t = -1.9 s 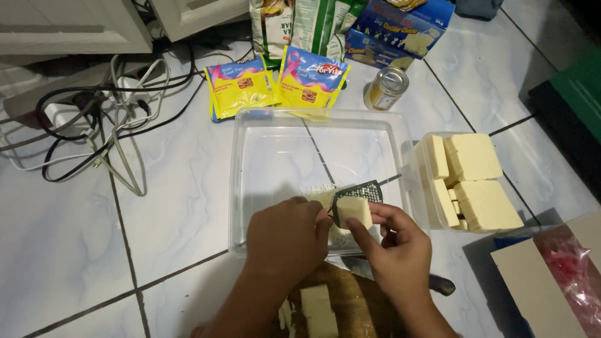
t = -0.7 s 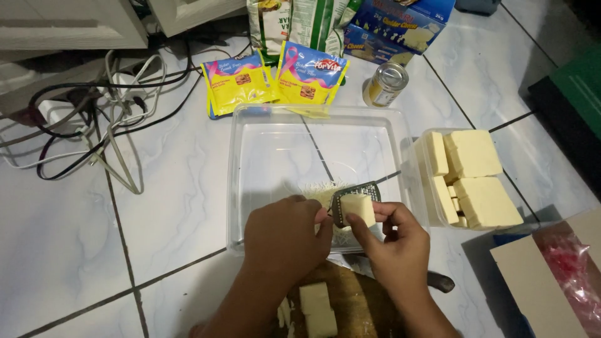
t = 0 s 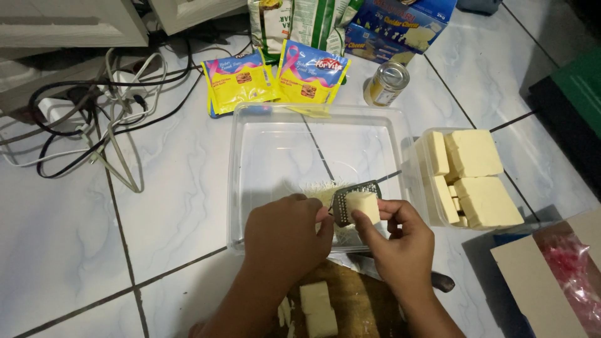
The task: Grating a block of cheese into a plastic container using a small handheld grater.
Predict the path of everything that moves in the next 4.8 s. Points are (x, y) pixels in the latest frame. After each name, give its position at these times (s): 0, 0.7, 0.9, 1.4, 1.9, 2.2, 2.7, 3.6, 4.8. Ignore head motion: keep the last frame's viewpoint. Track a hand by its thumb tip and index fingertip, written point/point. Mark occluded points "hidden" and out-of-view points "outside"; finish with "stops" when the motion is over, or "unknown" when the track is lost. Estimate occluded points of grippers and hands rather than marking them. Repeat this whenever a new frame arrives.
small block of cheese: (362, 207) (366, 206) (367, 205) (369, 205) (371, 204) (373, 204) (375, 203) (379, 202) (385, 200)
right hand: (357, 215)/(371, 207) (362, 212)/(375, 204) (363, 212)/(376, 204) (365, 210)/(378, 204) (367, 209)/(381, 203) (369, 208)/(383, 203) (371, 207)/(385, 202) (375, 204)/(389, 201) (382, 201)/(395, 199)

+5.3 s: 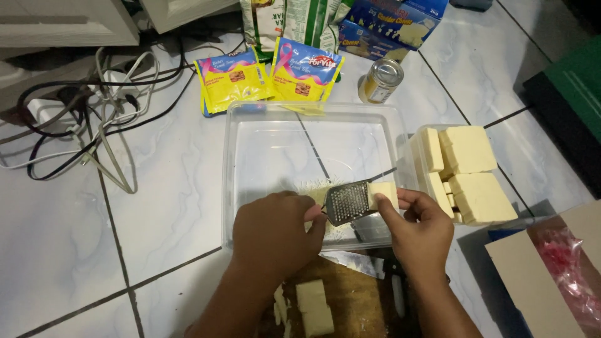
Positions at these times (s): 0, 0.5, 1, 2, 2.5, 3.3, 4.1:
small metal grater with pink handle: (347, 202) (348, 198) (347, 199) (338, 196) (350, 189) (340, 193) (339, 196)
small block of cheese: (383, 195) (394, 191) (396, 188) (354, 204) (341, 205) (348, 202) (350, 202)
right hand: (383, 196)/(392, 195) (395, 191)/(404, 190) (403, 189)/(404, 191) (358, 208)/(361, 199) (341, 213)/(347, 197) (347, 208)/(355, 199) (349, 207)/(358, 198)

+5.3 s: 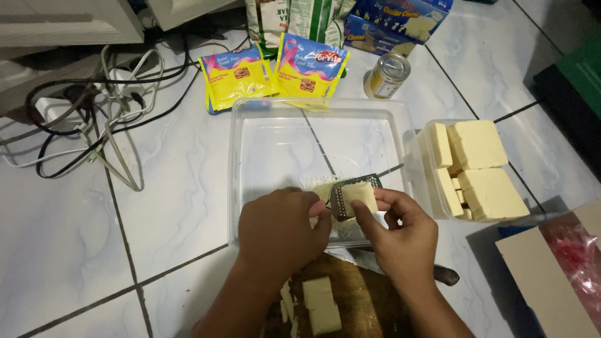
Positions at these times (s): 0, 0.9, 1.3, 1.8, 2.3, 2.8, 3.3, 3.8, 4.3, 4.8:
small block of cheese: (359, 199) (362, 198) (362, 197) (364, 197) (365, 197) (367, 196) (371, 196) stops
right hand: (357, 204)/(368, 195) (358, 204)/(370, 192) (360, 202)/(371, 193) (362, 201)/(373, 193) (363, 201)/(374, 192) (365, 200)/(378, 192) (367, 199)/(379, 191) (369, 199)/(382, 191) stops

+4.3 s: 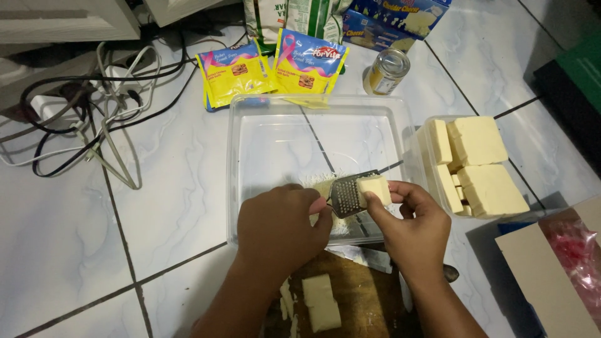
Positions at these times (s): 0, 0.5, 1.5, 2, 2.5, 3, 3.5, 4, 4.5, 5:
small block of cheese: (374, 192) (375, 191) (379, 191) (380, 189) (383, 189) (384, 188) (386, 188) (388, 187) (392, 187) (394, 185)
left hand: (323, 206)/(309, 222) (324, 207)/(310, 222) (321, 208)/(316, 202) (322, 207)/(317, 203) (322, 207)/(316, 201) (322, 208)/(316, 203) (323, 211)/(316, 202) (324, 211)/(316, 204) stops
right hand: (370, 195)/(383, 187) (372, 195)/(384, 186) (374, 192)/(390, 186) (374, 193)/(390, 184) (379, 190)/(393, 184) (381, 189)/(395, 185) (381, 191)/(397, 181) (385, 190)/(398, 183) (388, 189)/(403, 184) (390, 187)/(405, 182)

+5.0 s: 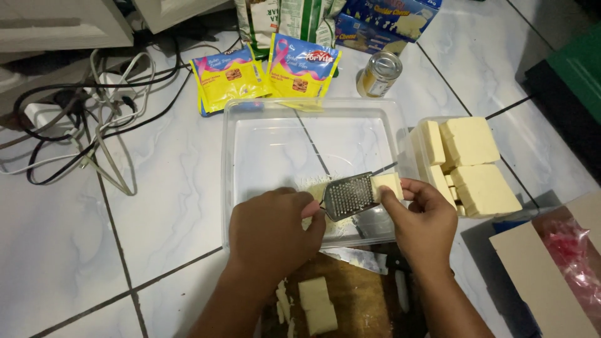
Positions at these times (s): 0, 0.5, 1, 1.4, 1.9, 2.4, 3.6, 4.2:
small block of cheese: (387, 187) (396, 185) (385, 186) (352, 202) (345, 203) (345, 204) (354, 200) (358, 198)
left hand: (314, 211)/(309, 211) (307, 208)/(305, 205) (309, 211)/(297, 229) (315, 211)/(304, 224) (319, 210)/(310, 221) stops
right hand: (383, 189)/(397, 184) (395, 189)/(408, 183) (393, 188)/(396, 181) (353, 208)/(358, 191) (343, 212)/(345, 200) (341, 213)/(345, 204) (349, 206)/(353, 202) (352, 203)/(358, 199)

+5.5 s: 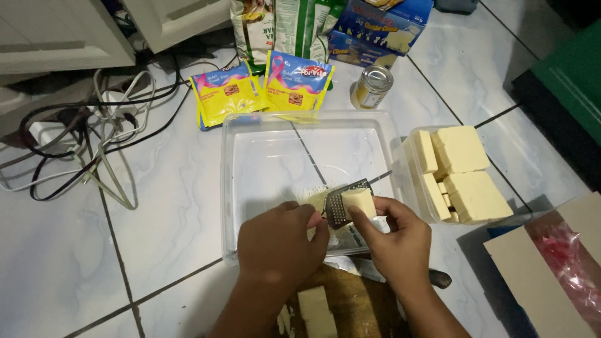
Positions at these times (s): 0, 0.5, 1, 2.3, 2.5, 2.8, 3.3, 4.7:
small block of cheese: (359, 204) (361, 203) (362, 202) (372, 198) (373, 197) (377, 196) (379, 195) (357, 206)
right hand: (353, 209)/(359, 203) (356, 208)/(364, 205) (357, 207)/(364, 202) (367, 203)/(381, 197) (368, 203)/(382, 195) (371, 202)/(386, 195) (372, 201)/(388, 193) (355, 213)/(358, 199)

